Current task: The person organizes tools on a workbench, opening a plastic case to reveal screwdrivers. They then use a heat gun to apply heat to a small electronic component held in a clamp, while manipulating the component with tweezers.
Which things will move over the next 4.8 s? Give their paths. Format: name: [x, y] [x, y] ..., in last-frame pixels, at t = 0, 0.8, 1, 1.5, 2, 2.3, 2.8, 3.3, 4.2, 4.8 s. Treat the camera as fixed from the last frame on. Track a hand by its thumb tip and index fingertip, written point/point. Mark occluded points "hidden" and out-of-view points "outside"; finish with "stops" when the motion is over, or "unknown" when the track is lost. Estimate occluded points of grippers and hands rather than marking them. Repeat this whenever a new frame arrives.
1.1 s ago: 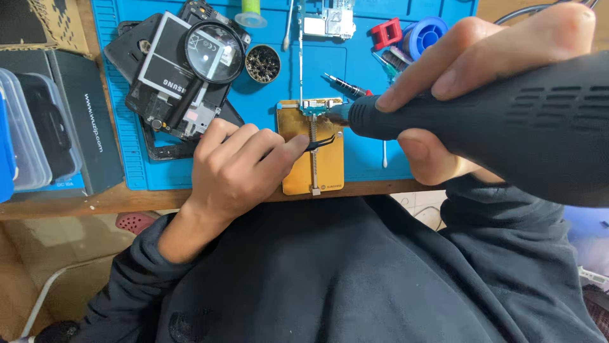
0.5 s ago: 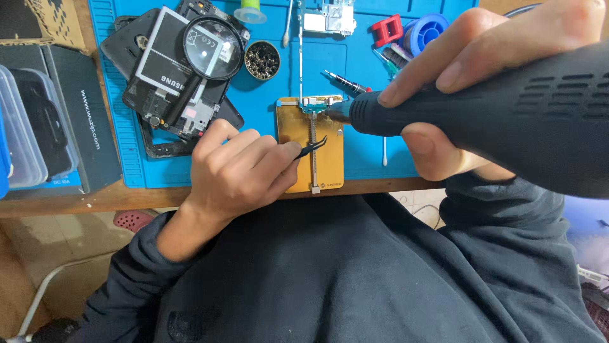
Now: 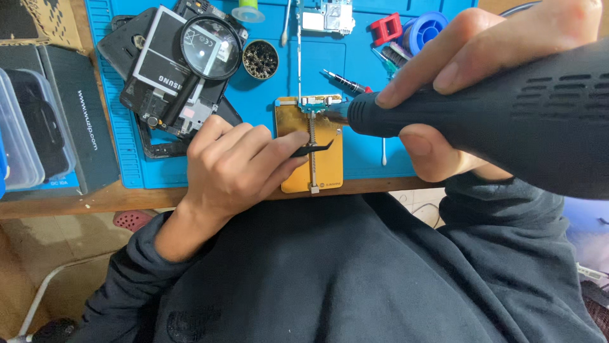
black curved tweezers: [306, 151] [307, 132] [308, 129] [309, 127] stops
left hand: [307, 160]/[301, 134] [285, 119]/[303, 124] [287, 116]/[301, 122] [293, 116]/[302, 120] [297, 116]/[301, 122] [293, 116]/[304, 122] [309, 128]/[301, 121] [299, 115]/[301, 122] [293, 113]/[301, 123] [293, 115]/[301, 121]

